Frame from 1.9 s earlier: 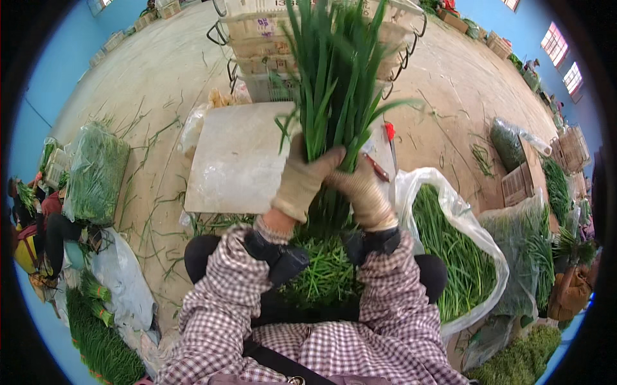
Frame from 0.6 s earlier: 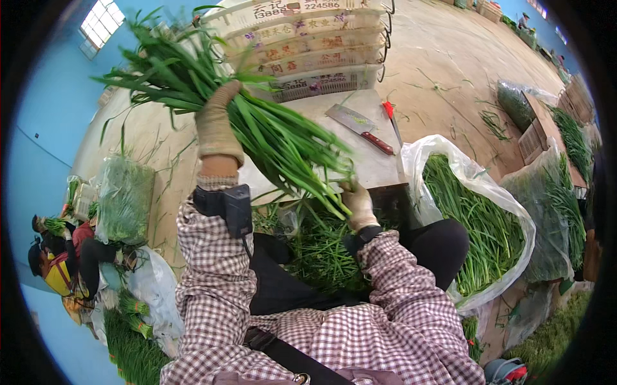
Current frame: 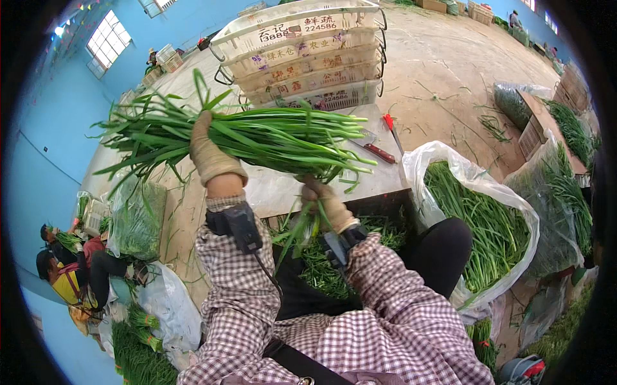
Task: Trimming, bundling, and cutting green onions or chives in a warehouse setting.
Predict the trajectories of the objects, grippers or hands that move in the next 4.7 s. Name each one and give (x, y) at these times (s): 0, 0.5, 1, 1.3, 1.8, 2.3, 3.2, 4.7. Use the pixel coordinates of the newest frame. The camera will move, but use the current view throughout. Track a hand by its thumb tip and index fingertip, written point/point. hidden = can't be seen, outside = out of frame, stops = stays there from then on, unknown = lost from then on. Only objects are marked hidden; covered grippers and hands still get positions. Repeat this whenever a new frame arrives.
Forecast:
bunch of green chives: (241, 137) (239, 150) (223, 173) (211, 171) (211, 191) (214, 227) (203, 248) (201, 249)
left hand: (202, 111)/(211, 112) (186, 128)/(197, 127) (173, 161)/(184, 156) (163, 172)/(175, 165) (161, 187)/(171, 182) (168, 215)/(177, 212) (158, 251)/(153, 238) (147, 241)/(150, 250)
right hand: (306, 187)/(303, 182) (295, 183)/(323, 143) (371, 184)/(365, 186) (348, 222)/(346, 197) (318, 239)/(310, 236) (281, 249)/(269, 239) (340, 234)/(340, 224) (297, 241)/(296, 245)

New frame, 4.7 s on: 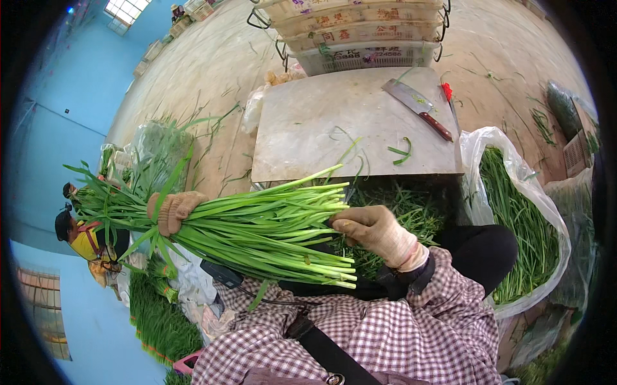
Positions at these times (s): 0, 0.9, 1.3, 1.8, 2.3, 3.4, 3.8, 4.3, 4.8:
bunch of green chives: (222, 223) (231, 207) (229, 196) (242, 191) (231, 185) (259, 184) (254, 192) (264, 193) (257, 189)
left hand: (157, 216)/(161, 225) (160, 198)/(164, 198) (172, 196)/(175, 186) (182, 185)/(185, 180) (178, 186)/(183, 179) (192, 182)/(201, 179) (188, 179)/(200, 179) (204, 170)/(215, 171) (195, 172)/(207, 172)
right hand: (338, 222)/(335, 224) (317, 220)/(315, 217) (365, 211)/(366, 195) (332, 185)/(334, 163) (417, 195)/(420, 191) (348, 212)/(342, 219) (406, 184)/(413, 155) (416, 175)/(420, 166) (356, 216)/(359, 208)

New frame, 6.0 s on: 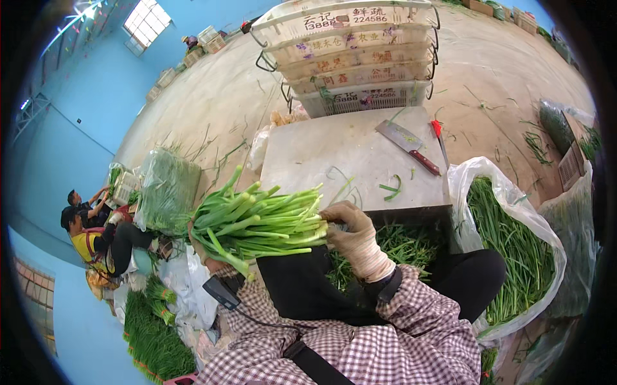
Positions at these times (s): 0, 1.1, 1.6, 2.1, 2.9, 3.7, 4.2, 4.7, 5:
bunch of green chives: (246, 221) (256, 224) (214, 210) (213, 212) (327, 177) (330, 173) stops
left hand: (192, 216)/(214, 196) (206, 214)/(212, 212) (154, 216)/(159, 210) (154, 199)/(157, 201) (306, 151)/(313, 155) (307, 151)/(314, 155) (306, 152)/(313, 154) (308, 151)/(314, 151) (305, 152)/(312, 149)
right hand: (324, 226)/(327, 210) (295, 223)/(297, 229) (393, 213)/(398, 191) (339, 229)/(329, 223) (442, 141)/(448, 141) (442, 137)/(444, 137) (447, 140)/(447, 138) (442, 130)/(444, 127) (447, 110)/(447, 112)

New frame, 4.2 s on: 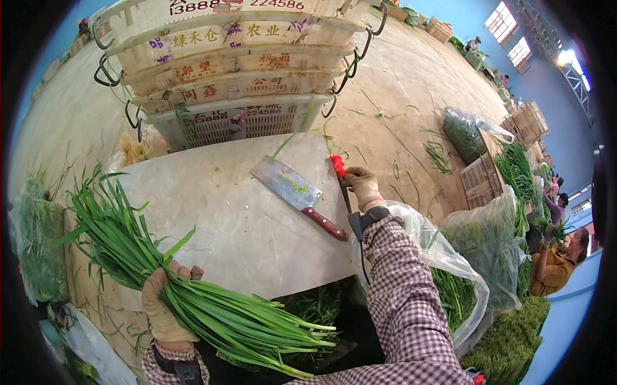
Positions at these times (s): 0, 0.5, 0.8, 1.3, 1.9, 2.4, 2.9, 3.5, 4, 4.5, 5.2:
bunch of green chives: (193, 296) (193, 298) (190, 297) (187, 306) (128, 384) (183, 270) (176, 255) (170, 258) stops
red tie strip: hidden hidden (346, 155) (355, 153) (218, 306) (223, 225) (214, 263) stops
left hand: (153, 269)/(164, 264) (155, 272)/(165, 264) (152, 271)/(161, 257) (142, 276)/(155, 276) unknown
right hand: (346, 172)/(345, 168) (343, 164)/(346, 159) (353, 139)/(353, 140) (384, 120)/(383, 106) (204, 169)/(192, 167) (219, 185)/(215, 188) (228, 200)/(220, 155) (238, 272)/(211, 223) (247, 225)/(236, 215) (245, 213)/(243, 211) (393, 327)/(384, 309)

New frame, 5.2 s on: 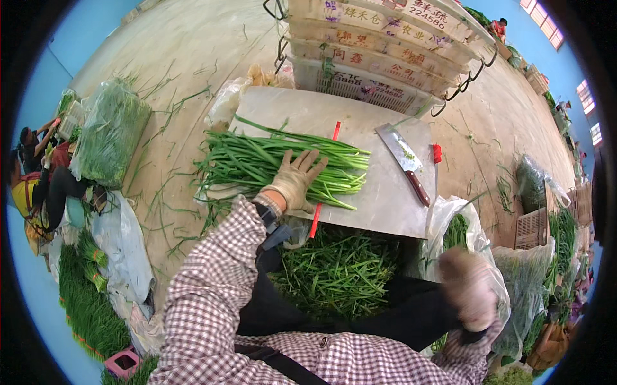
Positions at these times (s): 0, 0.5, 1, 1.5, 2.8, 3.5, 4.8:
bunch of green chives: (281, 166) (275, 168) (269, 168) (280, 168) (280, 165) (280, 164) (293, 157)
left hand: (312, 209)/(323, 158) (292, 209)/(303, 182) (290, 199)/(296, 191) (325, 201)/(333, 158) (320, 200)/(327, 156) (319, 201)/(323, 151) (299, 182)/(314, 135)
right hand: (448, 274)/(444, 260) (328, 209)/(329, 200) (310, 167)/(313, 164) (375, 163)/(372, 164) (344, 194)/(347, 190) (338, 151)/(337, 144) (479, 317)/(485, 311)

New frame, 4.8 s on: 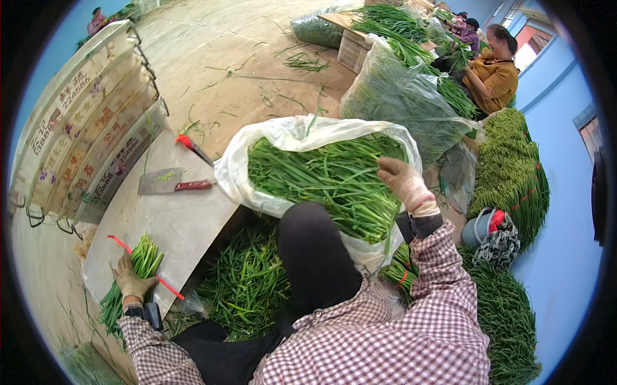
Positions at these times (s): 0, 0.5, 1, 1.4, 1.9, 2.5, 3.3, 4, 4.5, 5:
bunch of green chives: (132, 277) (132, 292) stops
white plastic bag of chives: (323, 181) (334, 172) (329, 172) (324, 180) (324, 184) (321, 186) (324, 183) (329, 181) (328, 174) (328, 174)
handful of green chives: hidden hidden hidden hidden hidden hidden (354, 193) (348, 164) (326, 186) (335, 201)
left hand: (156, 280)/(125, 247) (191, 228)/(172, 185) (349, 253)/(347, 248) (364, 262)/(367, 253) (345, 258)/(344, 256) (342, 261)/(341, 259) (349, 261)/(348, 259) (347, 263)/(347, 259) (349, 193)/(365, 191) (350, 202)/(361, 205)
right hand: (379, 171)/(378, 159) (345, 106)/(348, 91) (376, 218)/(375, 195) (378, 174)/(376, 171) (394, 177)/(398, 175) (391, 104)/(390, 96) (375, 227)/(380, 195) (391, 183)/(386, 163) (363, 219)/(370, 192) (386, 217)/(388, 211)

